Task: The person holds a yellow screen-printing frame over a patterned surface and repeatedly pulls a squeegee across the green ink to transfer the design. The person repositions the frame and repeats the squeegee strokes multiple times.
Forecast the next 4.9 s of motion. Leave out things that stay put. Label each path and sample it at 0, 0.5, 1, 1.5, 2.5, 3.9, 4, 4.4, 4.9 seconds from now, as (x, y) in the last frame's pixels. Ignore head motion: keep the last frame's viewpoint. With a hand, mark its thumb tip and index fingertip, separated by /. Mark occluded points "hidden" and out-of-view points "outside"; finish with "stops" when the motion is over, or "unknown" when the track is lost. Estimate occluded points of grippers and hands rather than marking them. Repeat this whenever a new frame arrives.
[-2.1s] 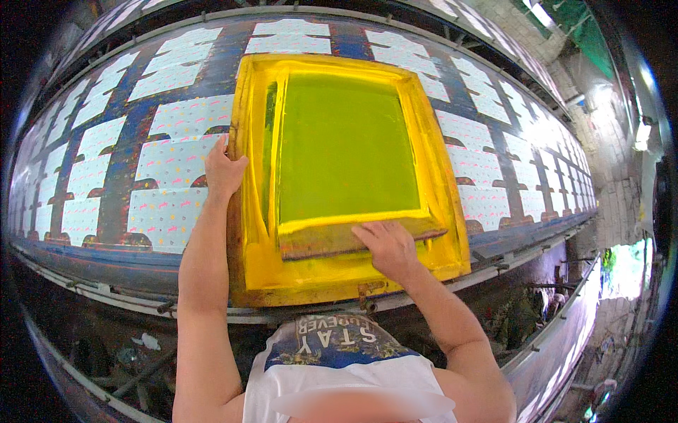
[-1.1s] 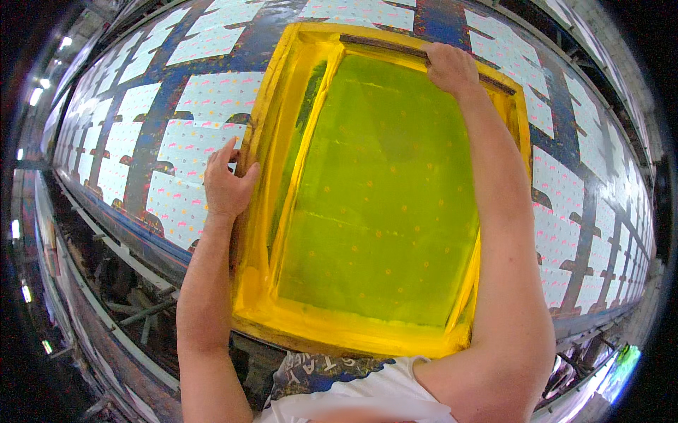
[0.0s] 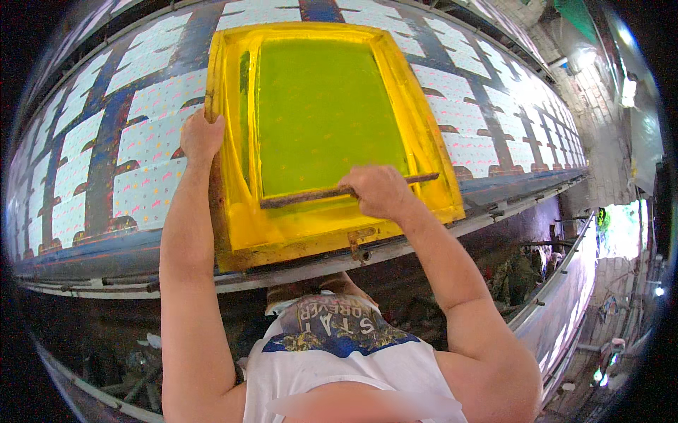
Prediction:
yellow screen-printing frame: (326, 127) (322, 125) (336, 123) (328, 127) (433, 112) (441, 129) (443, 131) (448, 129) (448, 124)
wooden squeegee: (352, 194) (355, 223) (343, 231) (349, 235) (449, 204) (483, 200) (483, 198) (485, 186) (478, 179)
left hand: (218, 115)/(204, 111) (210, 119)/(194, 114) (199, 127)/(183, 133) (199, 142)/(187, 136) (319, 103)/(308, 93) (378, 124)/(363, 105) (379, 124)/(361, 106) stops
right hand: (360, 193)/(346, 187) (350, 252)/(347, 221) (434, 178)/(439, 155) (430, 162)/(435, 136) (492, 150)/(492, 132) (501, 211)/(495, 199) (502, 205)/(495, 194) (493, 188)/(481, 180) (487, 182)/(478, 171)

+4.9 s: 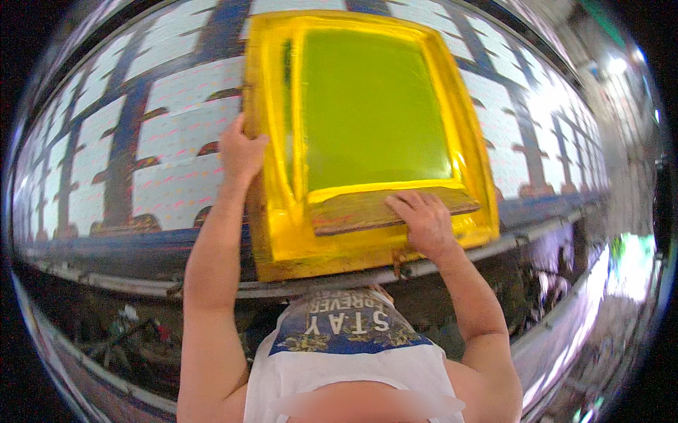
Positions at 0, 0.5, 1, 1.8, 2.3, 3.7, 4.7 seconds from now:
yellow screen-printing frame: (369, 125) (347, 126) (345, 120) (357, 128) (365, 130) (368, 128) (458, 124)
wooden squeegee: (394, 209) (363, 65) (358, 27) (375, 115) (390, 222) (383, 248) (467, 227)
left hand: (262, 135)/(243, 115) (246, 138)/(225, 128) (242, 144)/(223, 135) (245, 130)/(226, 122) (248, 120)/(229, 110) (224, 145)/(212, 140) (320, 118)/(309, 106)
right hand: (412, 216)/(393, 198) (371, 69)/(355, 60) (364, 28)/(353, 22) (381, 118)/(372, 113) (393, 226)/(382, 213) (466, 174)/(475, 145) (520, 163)/(524, 144)

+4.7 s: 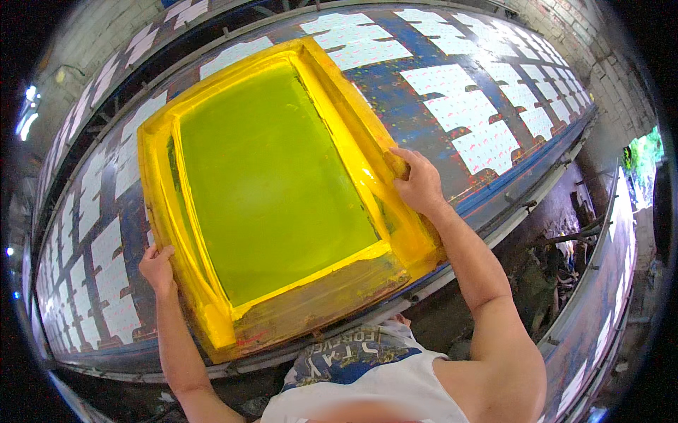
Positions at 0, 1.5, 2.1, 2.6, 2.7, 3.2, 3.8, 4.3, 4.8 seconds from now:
yellow screen-printing frame: (273, 190) (338, 172) (339, 176) (337, 173) (335, 175) (329, 171) (331, 173) (336, 172) (343, 171)
wooden squeegee: (323, 300) (394, 264) (403, 263) (362, 204) (348, 176) (302, 83) (305, 84) (350, 171) (391, 250)
left hand: (168, 249)/(162, 240) (237, 216)/(217, 209) (241, 211)/(225, 202) (236, 217)/(219, 211) (235, 217)/(219, 214) (232, 226)/(218, 224) (230, 227)/(215, 228) (231, 211)/(218, 213) (233, 203)/(216, 204)
right hand: (399, 179)/(394, 150) (428, 270)/(409, 264) (415, 265)/(392, 255) (368, 207)/(352, 200) (353, 178)/(340, 174) (305, 84)/(294, 84) (307, 83)/(298, 83) (355, 170)/(346, 169) (388, 261)/(382, 248)

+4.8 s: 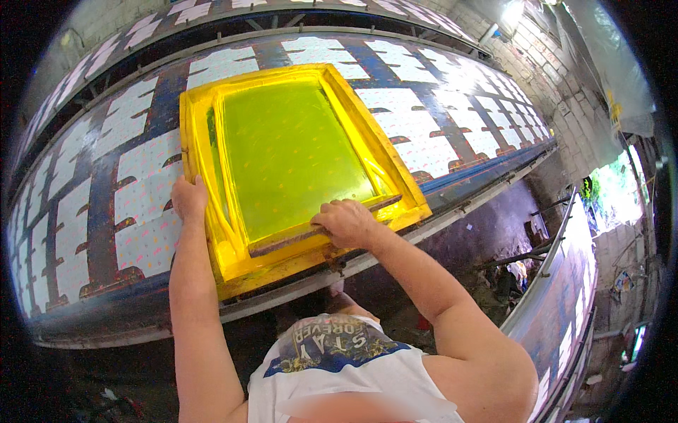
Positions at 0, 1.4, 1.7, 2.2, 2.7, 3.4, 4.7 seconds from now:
yellow screen-printing frame: (295, 164) (293, 159) (298, 153) (359, 132) (408, 129) (413, 131) (401, 136)
wooden squeegee: (328, 227) (329, 250) (333, 249) (396, 215) (444, 200) (448, 197) (449, 188)
left hand: (197, 177)/(182, 177) (187, 199)/(175, 198) (183, 197)/(175, 198) (240, 156)/(231, 152) (319, 146)/(308, 142) (326, 150)/(314, 148) (336, 150)/(314, 137)
right hand: (325, 237)/(320, 226) (389, 168)/(388, 149) (396, 155)/(393, 137) (435, 143)/(433, 129) (464, 146)/(462, 132) (471, 157)/(470, 140) (454, 192)/(443, 182)

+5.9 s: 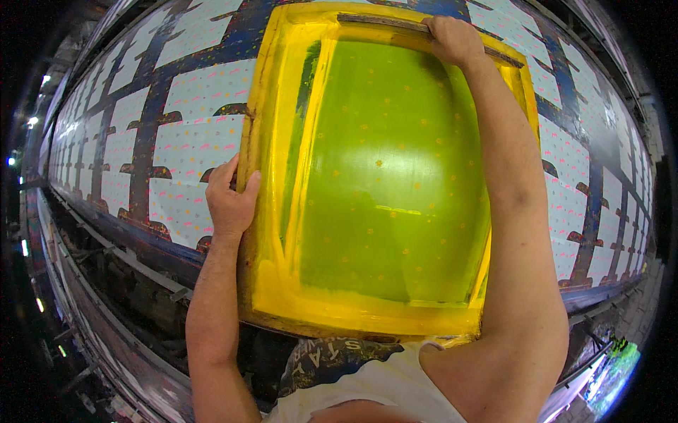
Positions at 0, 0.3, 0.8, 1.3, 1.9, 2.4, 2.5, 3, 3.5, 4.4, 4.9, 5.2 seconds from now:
yellow screen-printing frame: (392, 169) (394, 168) (405, 162) (415, 154) (391, 151) (390, 162) (391, 163) (404, 166) (472, 166) (515, 187) (517, 192) (522, 180)
wooden squeegee: (432, 37) (432, 53) (424, 193) (397, 294) (368, 267) (379, 308) (380, 312) (392, 321) (479, 313) (522, 314) (531, 318) (542, 310)
left hand: (254, 175)/(238, 154) (255, 171)/(241, 151) (266, 152)/(249, 135) (270, 144)/(251, 128) (250, 149)/(237, 148) (248, 161)/(236, 154) (248, 167)/(238, 155) (246, 170)/(243, 156) (344, 170)/(336, 149) (449, 200)/(439, 180) (459, 190)/(445, 170) (474, 161)/(465, 136)
right hand: (437, 38)/(427, 27) (436, 54)/(429, 47) (430, 198)/(425, 186) (397, 300)/(395, 287) (435, 323)/(439, 306) (502, 256)/(525, 230) (504, 254)/(525, 229) (527, 256)/(539, 233) (568, 251)/(578, 233) (583, 262)/(594, 246) (540, 331)/(544, 318) (543, 322)/(543, 309)

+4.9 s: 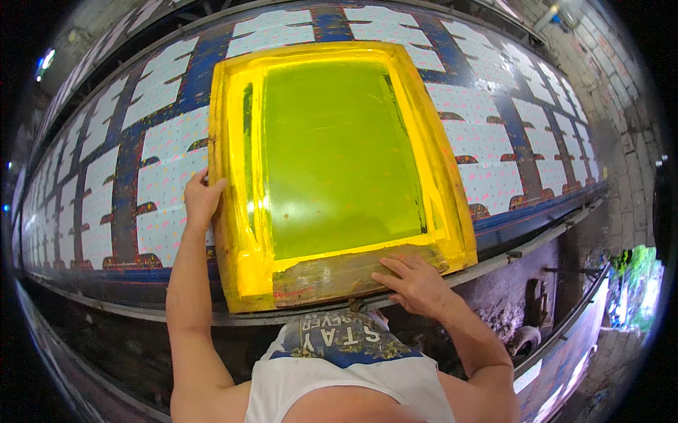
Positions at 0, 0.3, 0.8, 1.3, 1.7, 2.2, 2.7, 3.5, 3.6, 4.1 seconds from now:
yellow screen-printing frame: (337, 164) (343, 151) (345, 148) (340, 154) (332, 162) (328, 165) (331, 166) (337, 163) stops
wooden squeegee: (360, 275) (363, 261) (365, 270) (346, 205) (330, 102) (327, 59) (333, 86) (361, 253) (361, 261) (382, 278)
left hand: (221, 181)/(211, 172) (231, 155)/(222, 141) (237, 155)/(226, 143) (230, 161)/(217, 145) (222, 169)/(208, 154) (220, 174)/(204, 158) (218, 164)/(203, 154) (248, 394)/(252, 380) (250, 417)/(256, 400) (317, 412)/(319, 400)
right hand: (398, 290)/(380, 270) (381, 275)/(359, 258) (383, 282)/(356, 264) (356, 214)/(337, 202) (335, 109)/(318, 101) (327, 61)/(317, 54) (333, 87)/(328, 86) (359, 257)/(350, 246) (349, 271)/(348, 254) (415, 284)/(420, 262)

